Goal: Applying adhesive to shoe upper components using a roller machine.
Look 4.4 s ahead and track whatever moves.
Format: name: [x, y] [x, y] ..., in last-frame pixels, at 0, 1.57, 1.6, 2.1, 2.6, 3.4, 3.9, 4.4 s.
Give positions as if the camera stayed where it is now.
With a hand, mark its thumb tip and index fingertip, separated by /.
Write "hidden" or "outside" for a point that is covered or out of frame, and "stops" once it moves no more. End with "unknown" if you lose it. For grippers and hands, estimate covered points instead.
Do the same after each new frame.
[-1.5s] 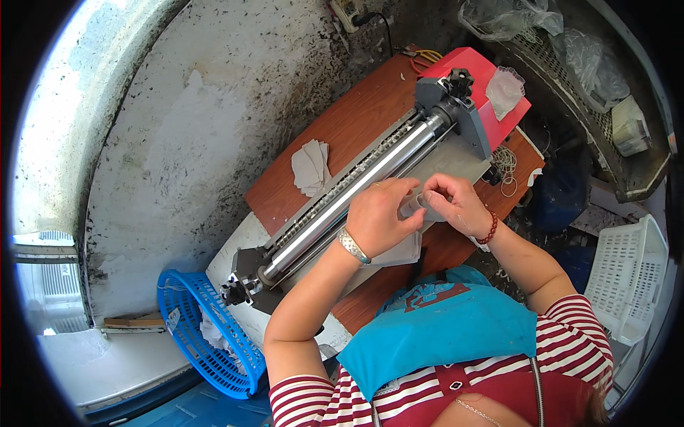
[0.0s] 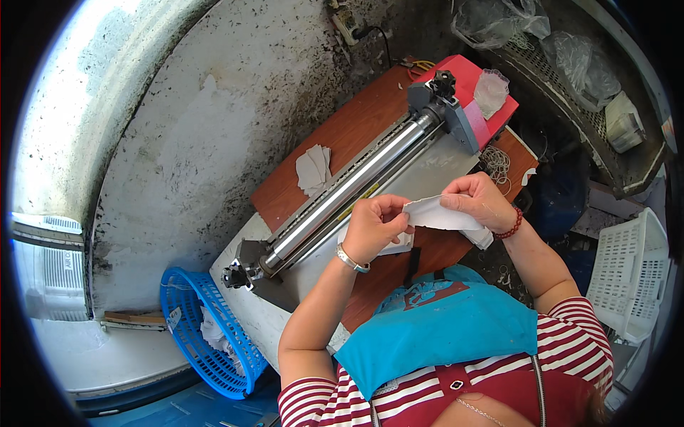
white fabric shoe piece: [436, 215] [415, 199] [415, 193] [410, 189] [406, 188] [401, 188] [378, 140] [364, 143]
left hand: [407, 213]/[411, 206] [393, 204]/[390, 200] [391, 204]/[389, 199] [391, 205]/[385, 211] [386, 210]/[379, 216] [375, 150]/[373, 160] [369, 153]/[367, 150] [358, 132]/[359, 120]
right hand: [444, 201]/[442, 203] [435, 196]/[430, 190] [436, 192]/[430, 186] [438, 190]/[427, 184] [431, 188]/[423, 182] [430, 177]/[422, 171] [427, 184]/[421, 178] [420, 180]/[415, 176]

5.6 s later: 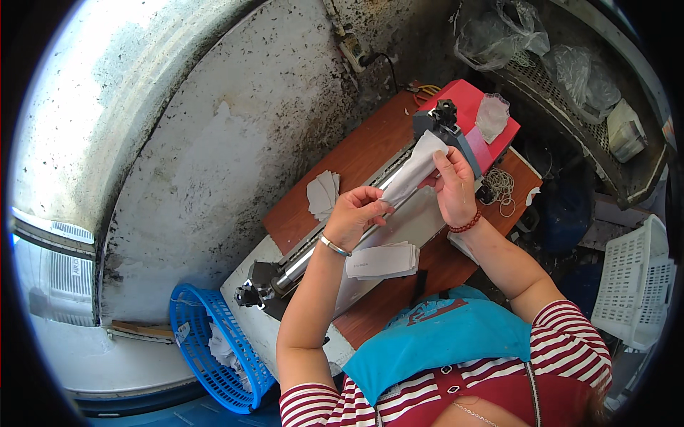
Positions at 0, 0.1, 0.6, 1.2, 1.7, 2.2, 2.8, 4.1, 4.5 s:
white fabric shoe piece: [414, 170] [413, 170] [416, 174] [419, 198] [421, 222] [442, 229] [442, 228] [430, 224] [419, 220]
left hand: [387, 205]/[384, 198] [382, 201]/[380, 194] [382, 198]/[384, 190] [379, 188]/[383, 186] [421, 221]/[423, 209] [404, 226]/[409, 210] [415, 225]/[418, 225] [406, 233]/[401, 222] [401, 237]/[398, 228]
right hand: [439, 152]/[431, 152] [440, 154]/[432, 153] [436, 160]/[435, 158] [448, 195]/[444, 183] [437, 220]/[419, 207] [439, 206]/[436, 215] [442, 205]/[437, 214] [429, 213]/[432, 211] [429, 204]/[425, 197]

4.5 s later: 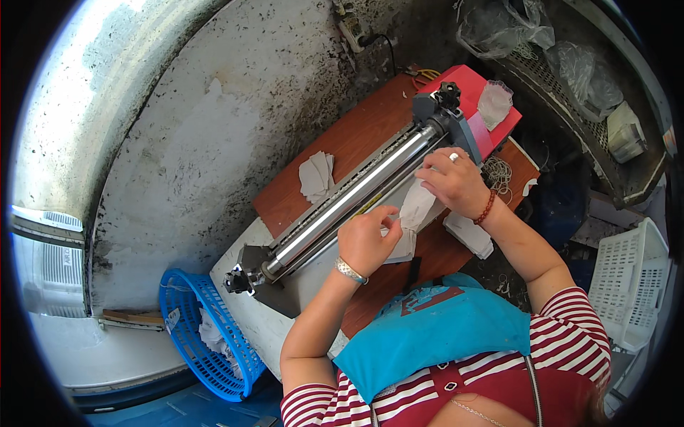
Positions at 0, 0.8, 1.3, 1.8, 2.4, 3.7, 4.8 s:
white fabric shoe piece: [417, 204] [402, 181] [366, 154] [388, 161] [368, 161] [321, 170] [317, 175]
left hand: [398, 221]/[395, 212] [376, 156]/[374, 163] [363, 149]/[364, 137] [377, 168]/[380, 146] [342, 151]/[336, 151] [321, 196]/[326, 193] [319, 185]/[320, 177]
right hand: [428, 188]/[424, 181] [426, 192]/[419, 186] [422, 199]/[417, 192] [407, 146]/[394, 148] [403, 163]/[393, 163] [402, 240]/[393, 234] [394, 246]/[388, 231]

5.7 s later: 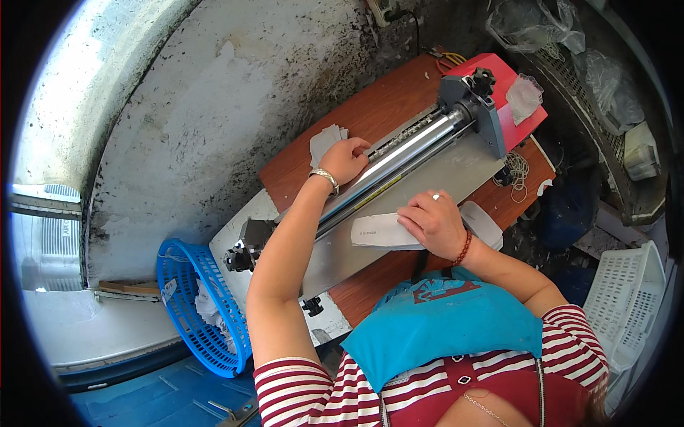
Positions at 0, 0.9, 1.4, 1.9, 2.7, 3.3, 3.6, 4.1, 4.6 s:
white fabric shoe piece: [386, 230] [383, 230] [416, 205] [370, 145] [329, 151] [325, 142] stops
white fabric shoe piece: hidden hidden [386, 229] [386, 229] [381, 232] [406, 221] [405, 220] [405, 218] [424, 198]
left hand: [363, 157]/[367, 149] [366, 154]/[369, 149] [370, 155]/[373, 152] [359, 142]/[358, 136] [327, 165]/[326, 156] [365, 154]/[369, 144] [365, 156]/[369, 146] [368, 155]/[372, 147] [377, 152]/[379, 151]
right hand: [406, 220]/[405, 214] [397, 224]/[398, 218] [427, 193]/[429, 194] [412, 219]/[412, 207] [399, 227]/[398, 216] [420, 211]/[423, 209] [420, 224]/[421, 213] [427, 229]/[424, 221] [448, 210]/[439, 205]

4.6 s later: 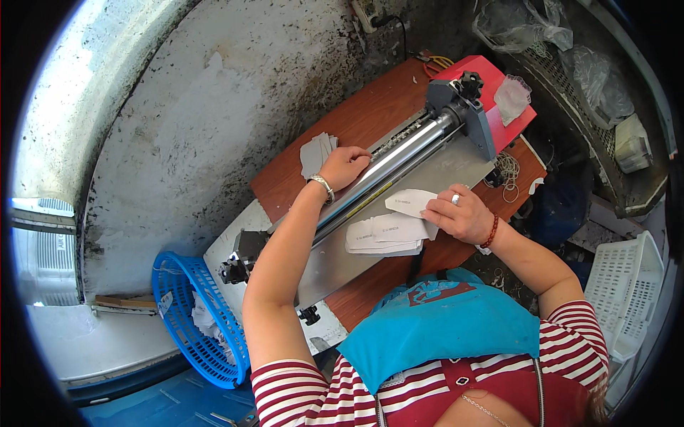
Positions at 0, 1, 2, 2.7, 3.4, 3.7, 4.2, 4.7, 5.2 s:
white fabric shoe piece: [415, 204] [351, 135] [317, 142] [317, 155] stops
white fabric shoe piece: [401, 227] [404, 227] [411, 202] [369, 156] [372, 136] [388, 148] [415, 182] [418, 194] [411, 173]
left hand: [366, 159]/[368, 158] [333, 138]/[334, 136] [336, 158]/[337, 149] [360, 154]/[360, 153] [356, 130]/[357, 129] [361, 125]/[362, 124] [378, 172]/[378, 172] [376, 179]/[372, 154] [371, 151]/[370, 154]
right hand: [439, 215]/[430, 210] [430, 243]/[420, 215] [439, 207]/[431, 200] [416, 207]/[409, 202] [403, 164]/[397, 139] [395, 161]/[390, 145] [432, 180]/[427, 183] [441, 198]/[440, 185] [411, 197]/[409, 193]

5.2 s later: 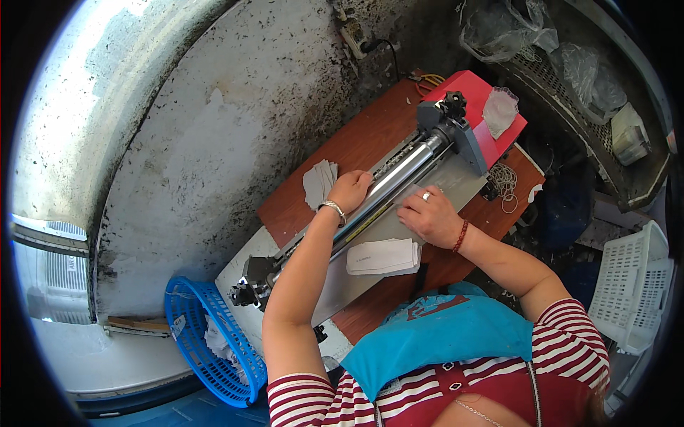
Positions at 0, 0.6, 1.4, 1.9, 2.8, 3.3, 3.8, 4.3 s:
white fabric shoe piece: [406, 195] [366, 167] [301, 151] [319, 180] [320, 178] [319, 179] [317, 180] hidden
white fabric shoe piece: [382, 256] [382, 256] [382, 256] [382, 256] [379, 257] [377, 258] [403, 222] [360, 178]
left hand: [369, 176]/[369, 179] [360, 167]/[364, 164] [302, 162]/[303, 155] [330, 196]/[332, 190] [330, 202]/[335, 195] [337, 193]/[339, 186] [359, 192]/[362, 185] [344, 178]/[342, 177]
right hand: [408, 218]/[406, 214] [406, 189]/[403, 164] [404, 216]/[400, 208] [406, 257]/[398, 252] [401, 265]/[395, 244] [397, 251]/[397, 242] [417, 215]/[415, 207] [418, 209]/[419, 204]

